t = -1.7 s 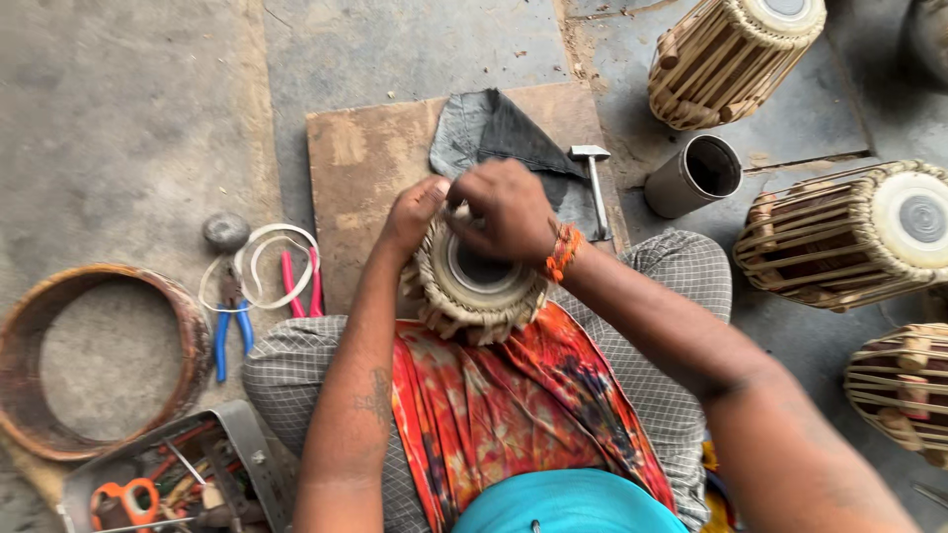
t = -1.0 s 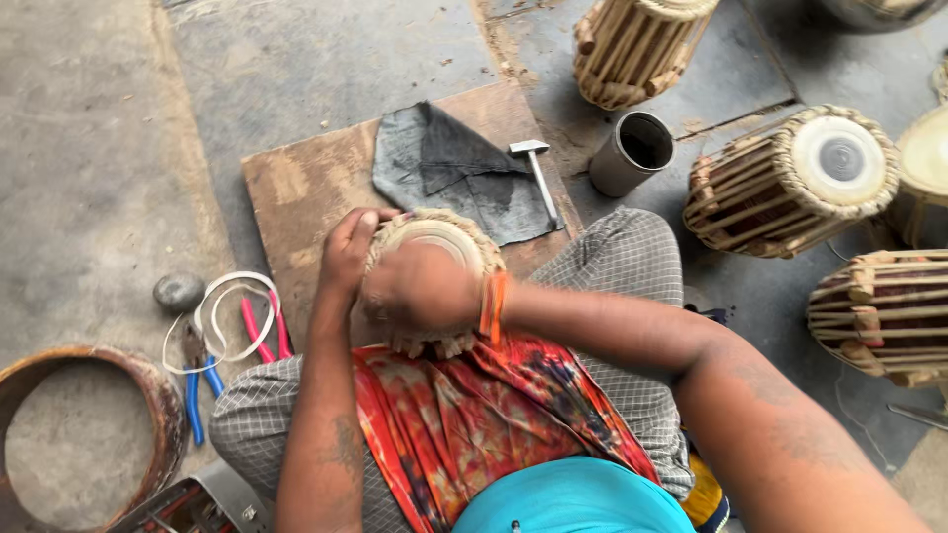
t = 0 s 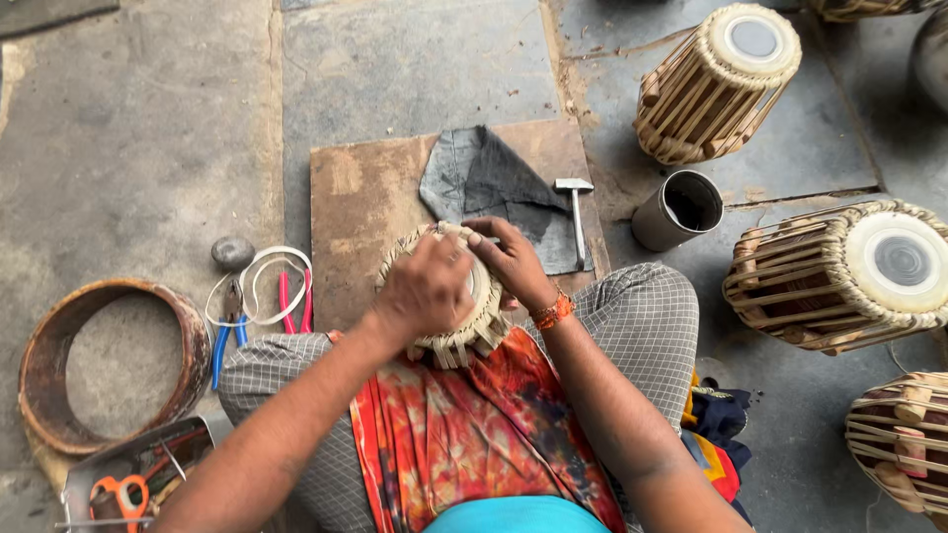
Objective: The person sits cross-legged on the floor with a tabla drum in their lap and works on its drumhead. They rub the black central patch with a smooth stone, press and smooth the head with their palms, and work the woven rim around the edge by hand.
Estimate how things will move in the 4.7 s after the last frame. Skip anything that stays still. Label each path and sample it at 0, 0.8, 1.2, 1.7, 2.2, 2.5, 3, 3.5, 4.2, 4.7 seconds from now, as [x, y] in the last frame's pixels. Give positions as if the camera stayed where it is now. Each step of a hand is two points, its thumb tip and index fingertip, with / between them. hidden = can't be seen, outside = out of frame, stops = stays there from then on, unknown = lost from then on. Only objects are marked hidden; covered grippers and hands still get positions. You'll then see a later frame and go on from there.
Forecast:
left hand: [452, 267]/[455, 246] [471, 226]/[459, 233] [466, 236]/[470, 241] [469, 226]/[466, 232] [479, 233]/[466, 231] [487, 247]/[468, 242] [483, 238]/[469, 249] [468, 233]/[461, 231] [481, 243]/[467, 249] [492, 254]/[487, 249]

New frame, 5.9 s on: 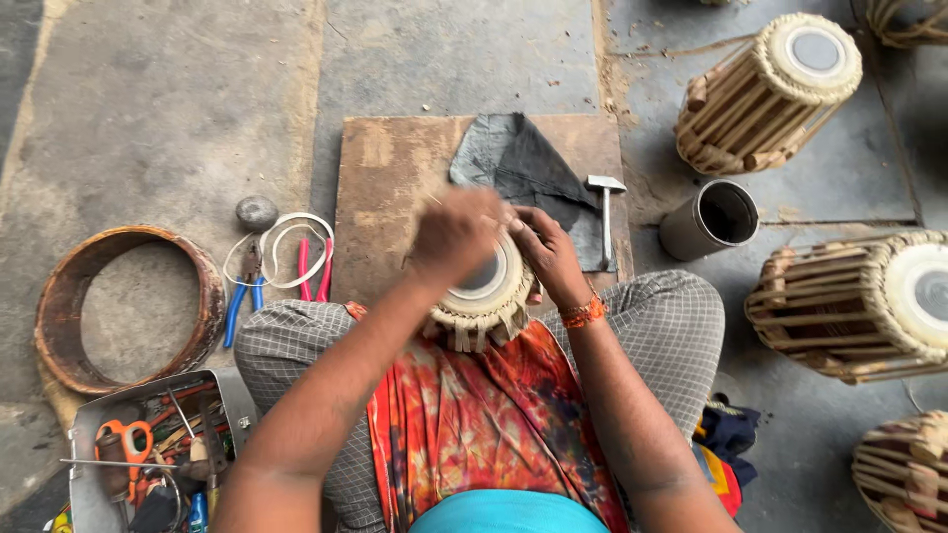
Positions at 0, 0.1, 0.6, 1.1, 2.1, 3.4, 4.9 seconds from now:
left hand: [514, 227]/[502, 228] [533, 253]/[518, 246] [518, 231]/[515, 229] [504, 223]/[503, 224] [529, 246]/[522, 247] [522, 222]/[506, 222] [502, 196]/[498, 191]

